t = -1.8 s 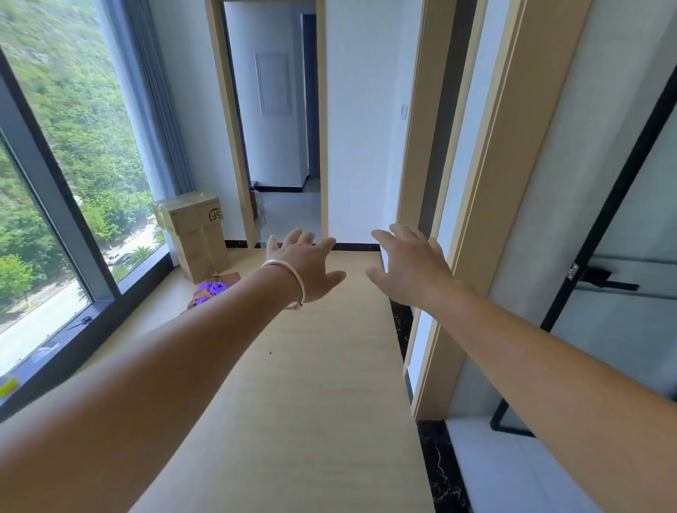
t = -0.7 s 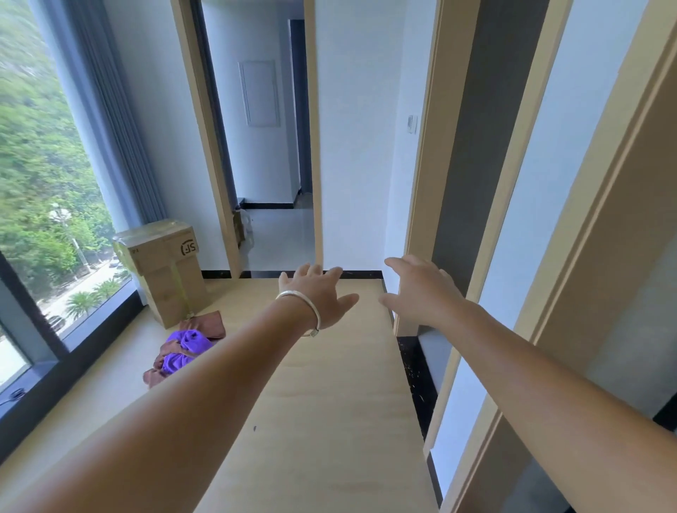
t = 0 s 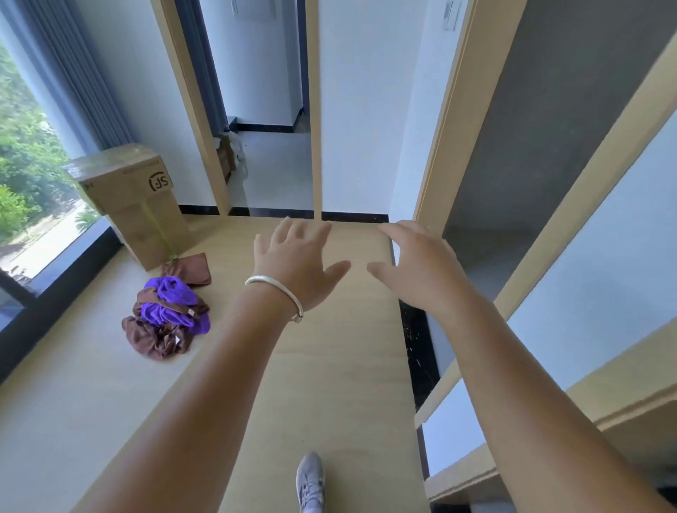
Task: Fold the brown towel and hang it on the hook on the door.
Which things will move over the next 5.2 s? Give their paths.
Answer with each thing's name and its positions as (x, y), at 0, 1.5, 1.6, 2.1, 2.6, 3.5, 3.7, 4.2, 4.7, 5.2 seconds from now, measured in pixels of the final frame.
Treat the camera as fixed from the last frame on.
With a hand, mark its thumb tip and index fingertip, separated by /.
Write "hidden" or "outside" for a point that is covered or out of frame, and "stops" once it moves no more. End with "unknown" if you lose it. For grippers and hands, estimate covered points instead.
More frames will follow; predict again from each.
left hand: (347, 257)/(328, 218) (367, 132)/(354, 118) (362, 128)/(349, 115) (327, 99)/(316, 94) (281, 96)/(265, 90) (199, 146)/(183, 152) (185, 161)/(169, 167) (183, 216)/(170, 222) (191, 268)/(178, 271) (163, 286)/(158, 289)
right hand: (370, 259)/(381, 222) (379, 131)/(382, 121) (374, 127)/(376, 117) (343, 100)/(343, 92) (293, 93)/(288, 88) (207, 130)/(194, 128) (191, 143)/(179, 142) (185, 204)/(172, 205) (195, 258)/(184, 259) (167, 273)/(163, 273)

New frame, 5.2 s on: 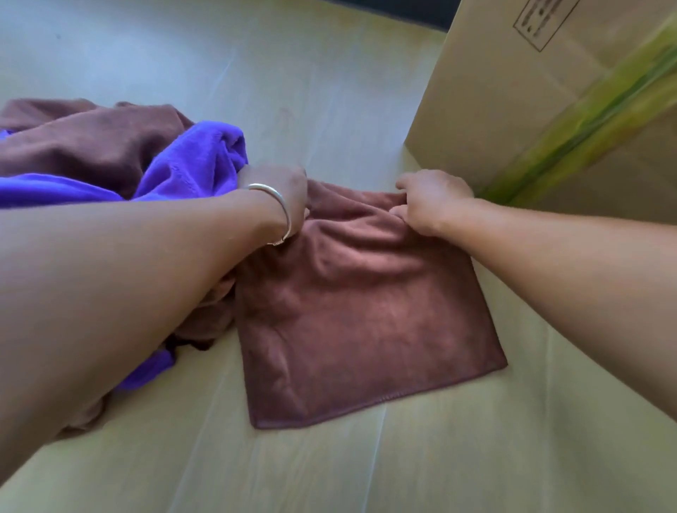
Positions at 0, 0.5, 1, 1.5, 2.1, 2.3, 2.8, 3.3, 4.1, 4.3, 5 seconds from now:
brown towel: (365, 301) (355, 328) (350, 336) (354, 331) (355, 276) hidden hidden hidden hidden hidden hidden
left hand: (303, 201)/(294, 183) (286, 338)/(292, 336) (306, 275)/(303, 251) (280, 291)/(271, 251) (199, 263)/(190, 238) unknown
right hand: (391, 204)/(400, 190) (441, 347)/(431, 326) (375, 298)/(397, 258) (335, 267)/(350, 236) outside unknown

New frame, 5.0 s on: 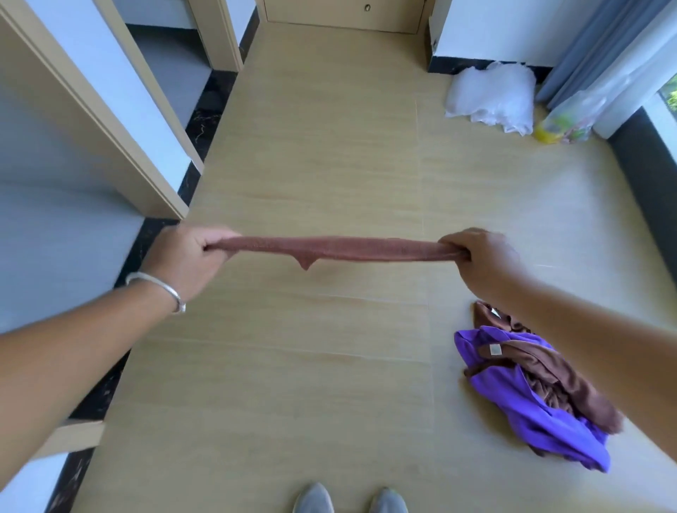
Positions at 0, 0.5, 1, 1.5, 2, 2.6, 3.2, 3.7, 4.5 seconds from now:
brown towel: (336, 250) (341, 368) (347, 390) (348, 369) (349, 364) (349, 350) (350, 350) (349, 342) (371, 379)
left hand: (234, 250)/(246, 234) (269, 447)/(274, 449) (288, 425)/(290, 424) (298, 319)/(299, 320) (305, 321)/(302, 326) (304, 302)/(303, 300) (325, 407)/(325, 376) (314, 385)/(320, 372) (273, 345)/(287, 344)
right hand: (464, 256)/(440, 246) (432, 441)/(415, 427) (408, 425)/(404, 425) (386, 320)/(389, 321) (390, 315)/(389, 315) (390, 300)/(395, 295) (381, 402)/(378, 371) (385, 391)/(381, 374) (436, 341)/(433, 320)

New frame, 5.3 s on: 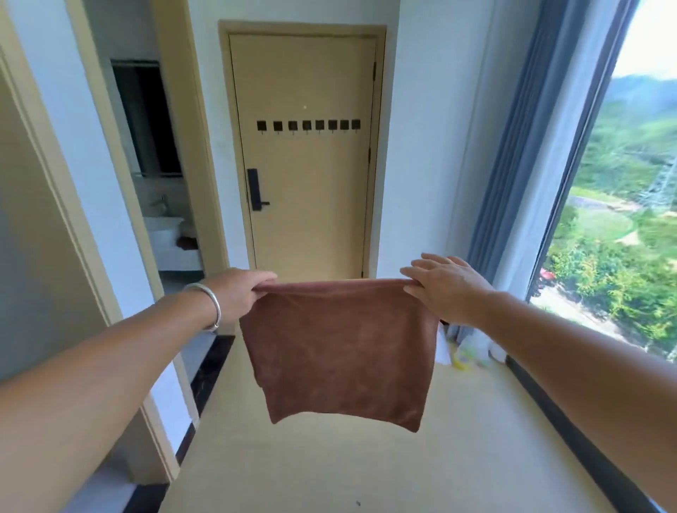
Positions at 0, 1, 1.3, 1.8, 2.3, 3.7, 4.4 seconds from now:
brown towel: (341, 349) (316, 248) (282, 215) (292, 204) (297, 192) (263, 169) (261, 159)
left hand: (264, 286)/(272, 295) (231, 154)/(236, 175) (215, 145)/(218, 163) (238, 154)/(242, 165) (248, 152)/(260, 148) (230, 146)/(236, 143) (238, 135)/(242, 138)
right hand: (404, 283)/(400, 274) (379, 157)/(378, 170) (333, 146)/(334, 156) (326, 155)/(325, 159) (327, 156)/(325, 151) (280, 142)/(279, 139) (278, 137)/(278, 138)

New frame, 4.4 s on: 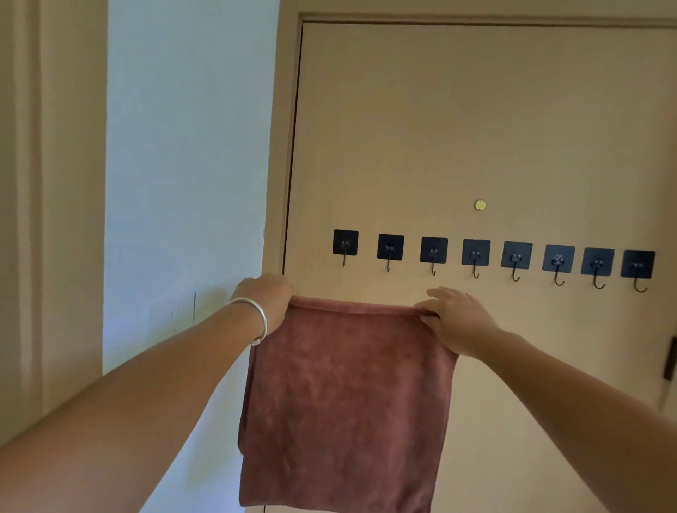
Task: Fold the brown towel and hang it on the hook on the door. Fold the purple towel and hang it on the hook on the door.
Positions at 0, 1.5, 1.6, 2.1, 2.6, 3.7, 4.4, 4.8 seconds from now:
brown towel: (345, 404) (333, 317) (332, 325) (345, 315) (342, 288) hidden hidden hidden
left hand: (269, 294)/(283, 299) (332, 275)/(335, 269) (329, 279)/(333, 280) (339, 252)/(339, 254) (439, 287)/(441, 271) unknown
right hand: (421, 311)/(411, 308) (351, 285)/(349, 272) (346, 295)/(345, 278) (380, 297)/(372, 292) (495, 320)/(492, 298) unknown

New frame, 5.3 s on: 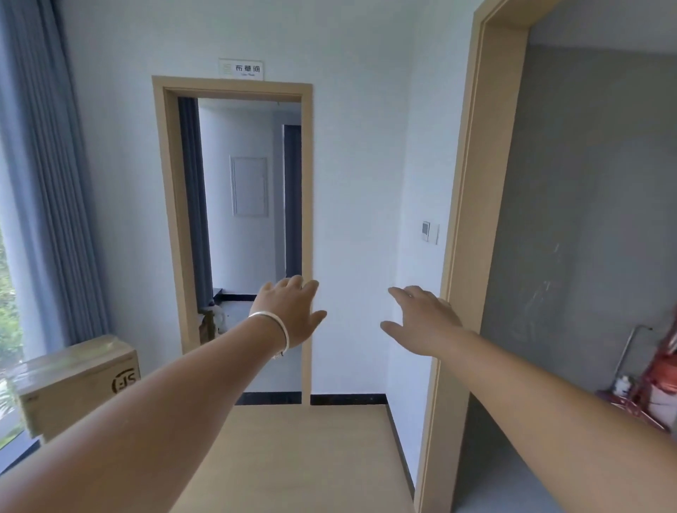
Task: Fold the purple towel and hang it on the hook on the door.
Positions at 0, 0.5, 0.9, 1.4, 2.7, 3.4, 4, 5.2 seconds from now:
left hand: (325, 307)/(314, 282) (351, 268)/(343, 254) (357, 264)/(351, 252) (336, 243)/(331, 235) (160, 275)/(140, 268) (68, 339)/(42, 342) (91, 443)/(76, 462) outside
right hand: (383, 318)/(391, 284) (391, 280)/(395, 261) (389, 274)/(392, 259) (360, 249)/(362, 237) (186, 272)/(171, 262) (99, 327)/(76, 323) (79, 424)/(58, 436) outside

